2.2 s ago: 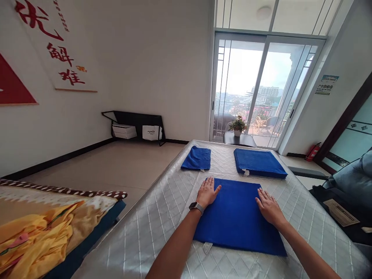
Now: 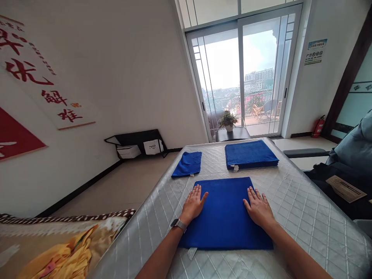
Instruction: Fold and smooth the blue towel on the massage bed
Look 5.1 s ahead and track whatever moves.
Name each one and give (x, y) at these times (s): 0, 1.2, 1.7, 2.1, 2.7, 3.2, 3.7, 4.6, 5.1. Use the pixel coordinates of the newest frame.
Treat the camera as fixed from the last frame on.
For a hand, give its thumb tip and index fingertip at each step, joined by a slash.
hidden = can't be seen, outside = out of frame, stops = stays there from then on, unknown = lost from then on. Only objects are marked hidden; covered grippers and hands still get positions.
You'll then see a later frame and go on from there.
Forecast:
right hand: (245, 201)/(248, 190) (246, 201)/(249, 190) (243, 187)/(245, 179) stops

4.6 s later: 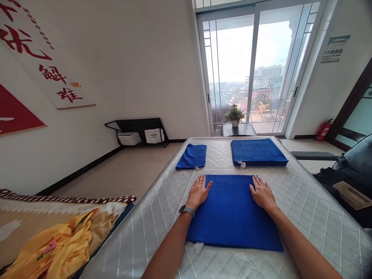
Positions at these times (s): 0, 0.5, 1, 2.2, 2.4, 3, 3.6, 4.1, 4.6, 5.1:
left hand: (212, 183)/(205, 176) (212, 183)/(204, 176) (211, 182)/(204, 176) (232, 185)/(224, 176) (265, 198)/(262, 186) (225, 192)/(219, 182) (212, 192)/(205, 182) (212, 191)/(205, 182) (211, 191)/(204, 182) (248, 223)/(246, 202)

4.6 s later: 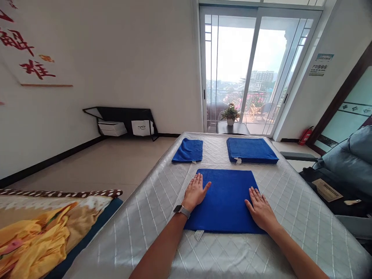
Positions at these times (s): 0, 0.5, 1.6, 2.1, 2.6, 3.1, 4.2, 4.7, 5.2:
left hand: (210, 184)/(201, 175) (245, 211)/(243, 194) (210, 206)/(205, 191) (208, 205)/(203, 190) (208, 206)/(203, 190) (227, 220)/(228, 202) (203, 221)/(196, 202) stops
right hand: (246, 202)/(249, 190) (247, 203)/(248, 191) (247, 202)/(248, 191) (246, 202)/(249, 190) (253, 218)/(254, 204) (253, 222)/(253, 207) stops

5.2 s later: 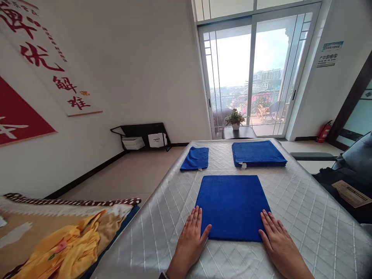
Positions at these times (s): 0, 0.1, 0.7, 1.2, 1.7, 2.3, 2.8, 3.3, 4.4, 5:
left hand: (208, 228)/(201, 209) (208, 227)/(201, 209) (202, 232)/(196, 215) (245, 242)/(244, 218) (248, 228)/(247, 207) (244, 226)/(238, 205) (213, 229)/(207, 208) stops
right hand: (259, 232)/(260, 216) (259, 232)/(260, 216) (259, 233)/(260, 216) (260, 232)/(259, 216) (259, 233)/(260, 216) (259, 233)/(260, 216) (259, 233)/(260, 216) (259, 234)/(260, 216) (260, 235)/(259, 218) (252, 202)/(254, 190)

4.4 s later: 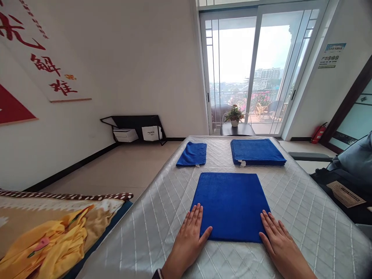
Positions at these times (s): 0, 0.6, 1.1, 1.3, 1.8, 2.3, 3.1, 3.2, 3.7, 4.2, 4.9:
left hand: (209, 229)/(203, 206) (208, 229)/(203, 207) (208, 228)/(203, 205) (233, 221)/(229, 199) (241, 203)/(235, 188) (212, 192)/(206, 181) (213, 192)/(206, 182) (213, 192)/(206, 182) (213, 193)/(205, 182) (238, 190)/(233, 178) (226, 183)/(220, 174)
right hand: (260, 235)/(259, 217) (252, 201)/(254, 189) (252, 201)/(253, 190) (252, 201)/(254, 190) (252, 202)/(254, 190) (253, 202)/(254, 190) (250, 186)/(251, 178) (249, 183)/(250, 175) unknown

